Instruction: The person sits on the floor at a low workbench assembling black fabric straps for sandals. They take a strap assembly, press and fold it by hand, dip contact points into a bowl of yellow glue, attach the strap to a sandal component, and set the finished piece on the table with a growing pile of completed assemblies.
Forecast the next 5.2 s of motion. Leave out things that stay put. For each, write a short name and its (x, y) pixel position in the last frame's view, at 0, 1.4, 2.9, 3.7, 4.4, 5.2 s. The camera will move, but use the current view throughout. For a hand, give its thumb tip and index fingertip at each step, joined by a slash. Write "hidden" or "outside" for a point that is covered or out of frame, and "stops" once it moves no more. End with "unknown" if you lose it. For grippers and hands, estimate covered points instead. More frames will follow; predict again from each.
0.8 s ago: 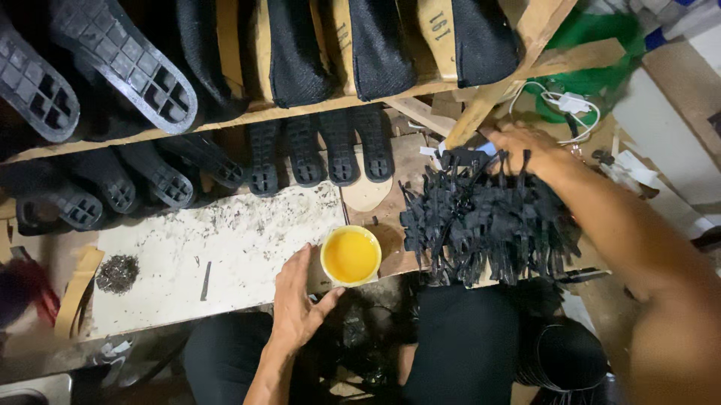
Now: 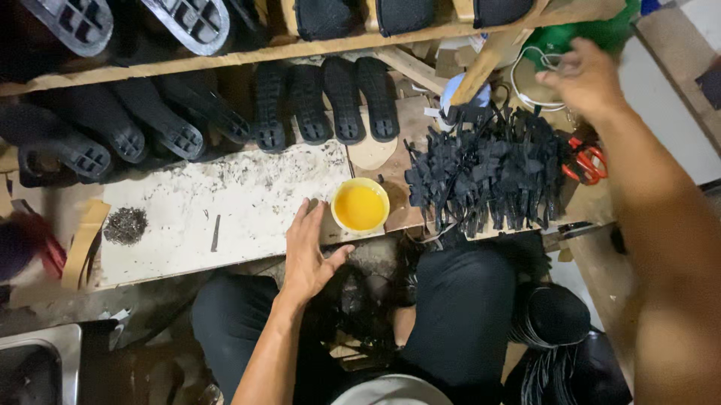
round light-blue plastic lid: (462, 94) (683, 87) (438, 256) (341, 194) (346, 194) hidden
small tub of yellow glue: (360, 207) (360, 207) (360, 207) (348, 203) (347, 203) (412, 53)
left hand: (350, 250)/(321, 205) (339, 243)/(318, 204) (357, 251)/(313, 195) (368, 228)/(336, 180) (366, 224)/(333, 173) (351, 232)/(333, 197)
right hand: (518, 66)/(562, 14) (658, 83)/(698, 32) (434, 295)/(445, 218) (372, 226)/(343, 167) (359, 224)/(345, 162) (363, 31)/outside

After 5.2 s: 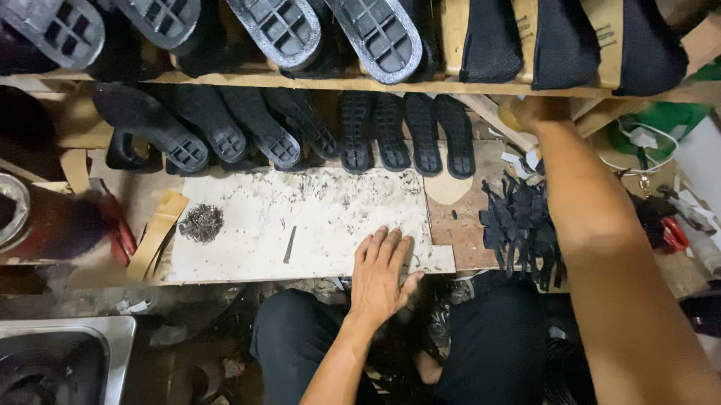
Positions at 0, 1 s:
small tub of yellow glue: (515, 114) (535, 129)
right hand: (472, 85)/(515, 32) (440, 288)/(437, 273)

